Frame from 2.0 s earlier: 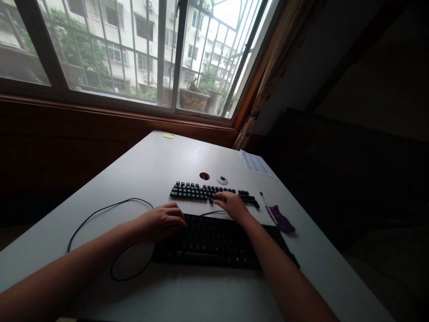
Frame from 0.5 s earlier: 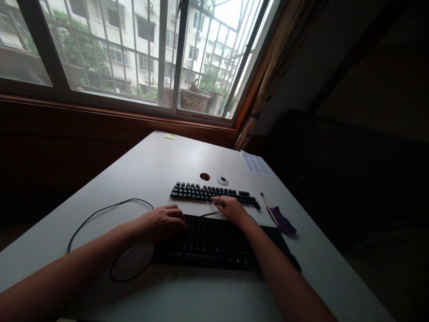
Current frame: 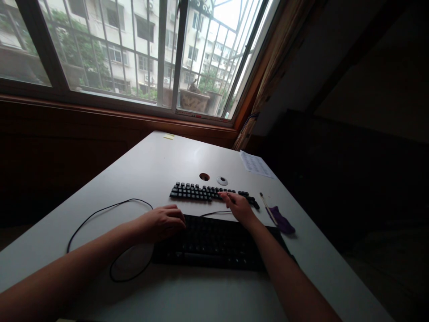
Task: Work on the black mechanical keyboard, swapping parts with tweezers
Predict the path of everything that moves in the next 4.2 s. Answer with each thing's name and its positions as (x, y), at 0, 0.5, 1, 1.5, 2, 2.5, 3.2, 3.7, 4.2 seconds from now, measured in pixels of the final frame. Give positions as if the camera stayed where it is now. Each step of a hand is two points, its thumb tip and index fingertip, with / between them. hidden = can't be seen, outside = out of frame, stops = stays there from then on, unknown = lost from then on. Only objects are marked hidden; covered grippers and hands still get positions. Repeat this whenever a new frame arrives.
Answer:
metal tweezer-like keycap puller: (229, 199) (257, 210) (250, 233) (240, 231) (239, 230) (239, 229) (236, 228) (243, 231) (251, 232)
right hand: (223, 195)/(219, 194) (247, 206)/(242, 215) (234, 237)/(238, 236) (227, 239)/(230, 239) (225, 240)/(227, 239) (225, 239)/(227, 239) (225, 236)/(226, 237) (228, 234)/(231, 240) (235, 231)/(236, 237)

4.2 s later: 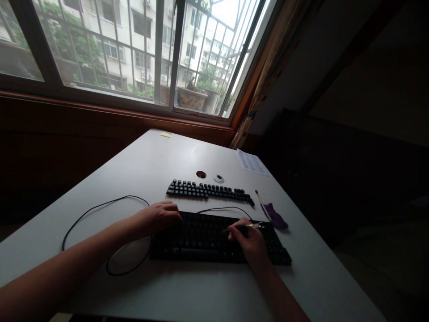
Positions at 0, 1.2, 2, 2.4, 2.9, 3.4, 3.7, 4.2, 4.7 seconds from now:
metal tweezer-like keycap puller: (245, 227) (210, 219) (208, 225) (210, 224) (209, 225) (209, 227) (206, 229) (206, 234) (204, 240)
black keycap: (226, 232) (188, 222) (186, 230) (186, 228) (185, 228) (185, 228) (185, 227) (184, 223) (183, 218)
left hand: (178, 223)/(182, 224) (183, 227)/(189, 220) (184, 232)/(188, 228) (184, 233)/(188, 229) (184, 232)/(188, 225) (185, 231)/(188, 226) (185, 230)/(186, 225) (184, 228)/(185, 215) (184, 223)/(181, 215)
right hand: (230, 227)/(231, 232) (194, 223)/(196, 223) (190, 232)/(192, 230) (192, 230)/(194, 229) (193, 230)/(195, 227) (192, 231)/(193, 229) (191, 233)/(192, 229) (190, 235)/(190, 229) (191, 236)/(186, 227)

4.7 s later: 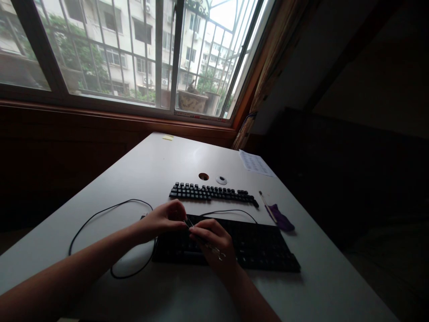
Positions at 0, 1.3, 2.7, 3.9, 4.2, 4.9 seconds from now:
metal tweezer-like keycap puller: (208, 243) (202, 234) (206, 226) (201, 244) (204, 246) (206, 246)
black keycap: (186, 221) (186, 216) (183, 210) (189, 229) stops
left hand: (187, 226)/(184, 218) (187, 216)/(187, 213) (184, 211)/(184, 207) (188, 232)/(185, 224) (189, 227)/(188, 227) (188, 232)/(189, 230)
right hand: (195, 239)/(189, 231) (197, 237)/(189, 231) (205, 229)/(197, 222) (195, 237)/(189, 224) stops

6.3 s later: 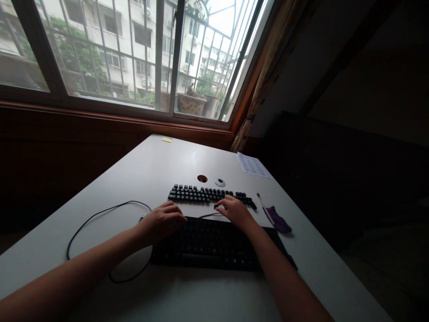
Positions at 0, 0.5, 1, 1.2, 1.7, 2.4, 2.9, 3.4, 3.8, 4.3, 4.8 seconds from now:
metal tweezer-like keycap puller: (225, 207) (223, 207) (224, 209) (223, 208) (223, 208) (225, 209) (237, 201) (245, 216) (255, 232) (241, 230) (241, 229)
left hand: (183, 222)/(187, 223) (182, 222)/(185, 224) (183, 222)/(186, 224) (183, 223)/(185, 224) (183, 223)/(185, 224) (183, 223)/(186, 224) (183, 223)/(186, 225) (183, 230)/(188, 229) (183, 236)/(189, 234) stops
right hand: (217, 208)/(217, 207) (216, 205)/(215, 202) (218, 208)/(214, 204) (217, 206)/(212, 202) (217, 206)/(212, 202) (219, 207)/(214, 201) (232, 200)/(229, 193) unknown

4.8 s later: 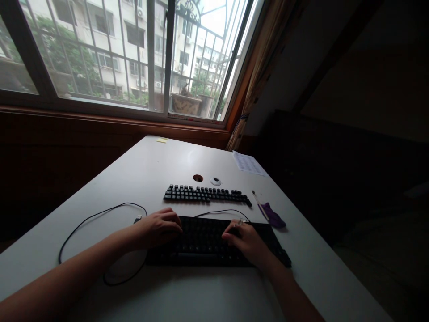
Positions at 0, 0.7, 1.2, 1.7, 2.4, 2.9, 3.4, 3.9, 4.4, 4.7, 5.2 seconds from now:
metal tweezer-like keycap puller: (235, 226) (246, 225) (219, 217) (206, 218) (206, 218) (205, 218) (207, 219) (220, 216) (198, 233) (212, 214) (217, 209)
black keycap: hidden (228, 230) (201, 225) (187, 226) (187, 228) (186, 226) (182, 224) (180, 222) (182, 226) (200, 210) (213, 201)
left hand: (178, 235)/(184, 234) (178, 236)/(184, 235) (180, 229)/(186, 223) (181, 233)/(185, 223) (181, 232)/(184, 226) (180, 234)/(184, 226) (178, 228)/(180, 223) (178, 226)/(179, 219) (179, 228)/(176, 222) (179, 225)/(182, 221) (179, 225)/(183, 226)
right hand: (224, 235)/(225, 238) (236, 222)/(236, 229) (210, 218)/(210, 222) (193, 220)/(193, 221) (192, 223)/(190, 223) (194, 221)/(192, 223) (196, 220)/(194, 221) (211, 212)/(207, 218) (184, 232)/(182, 224) (201, 215)/(200, 211) (215, 204)/(213, 202)

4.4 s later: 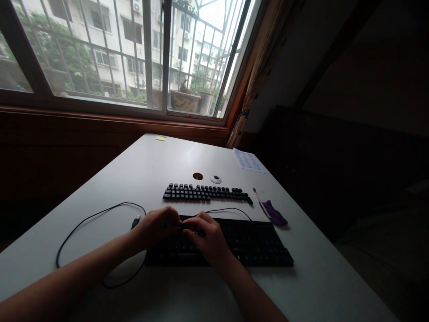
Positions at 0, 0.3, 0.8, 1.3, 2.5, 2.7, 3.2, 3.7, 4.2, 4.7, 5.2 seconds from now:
metal tweezer-like keycap puller: (199, 233) (213, 213) (218, 208) (221, 204) (221, 204) (230, 201) (251, 230) (250, 229) (240, 229) (245, 226) (247, 228)
black keycap: (182, 226) (200, 210) (214, 200) stops
left hand: (179, 228)/(176, 222) (180, 225)/(182, 221) (179, 225)/(183, 226) (179, 225)/(183, 226) (179, 226)/(183, 227) (179, 226)/(183, 227) (178, 229)/(183, 229) (177, 229)/(182, 230) (176, 225)/(181, 224) stops
right hand: (185, 232)/(182, 224) (202, 214)/(200, 210) (216, 202)/(213, 200) (220, 204)/(214, 201) (220, 203)/(212, 198) (224, 200)/(219, 197) (255, 218)/(250, 225) (237, 234)/(239, 235) (231, 235)/(232, 238) (236, 231)/(236, 237) (236, 233)/(235, 236)

